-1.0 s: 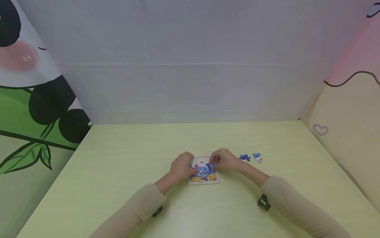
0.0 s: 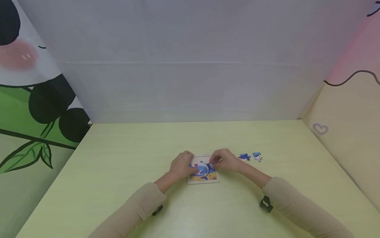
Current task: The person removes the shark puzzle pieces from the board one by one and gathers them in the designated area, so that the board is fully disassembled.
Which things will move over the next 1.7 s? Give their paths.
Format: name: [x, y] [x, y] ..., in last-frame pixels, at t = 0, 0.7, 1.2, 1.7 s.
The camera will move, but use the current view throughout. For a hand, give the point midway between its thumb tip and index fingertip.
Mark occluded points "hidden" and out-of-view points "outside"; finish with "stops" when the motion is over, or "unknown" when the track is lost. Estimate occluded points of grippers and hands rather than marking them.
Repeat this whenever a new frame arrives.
left hand: [191, 163] [195, 167] [198, 170] [199, 169]

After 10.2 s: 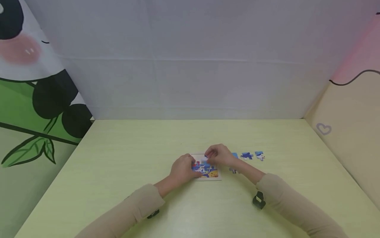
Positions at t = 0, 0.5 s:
light blue and white puzzle piece: [205, 164] [223, 160]
right hand: [201, 159] [216, 156]

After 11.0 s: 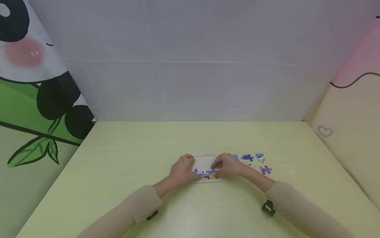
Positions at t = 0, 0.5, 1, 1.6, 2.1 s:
orange and blue corner puzzle piece: [214, 175] [214, 175] [214, 175] [215, 175] [229, 175]
right hand: [207, 171] [208, 171] [209, 172] [211, 170] [222, 169]

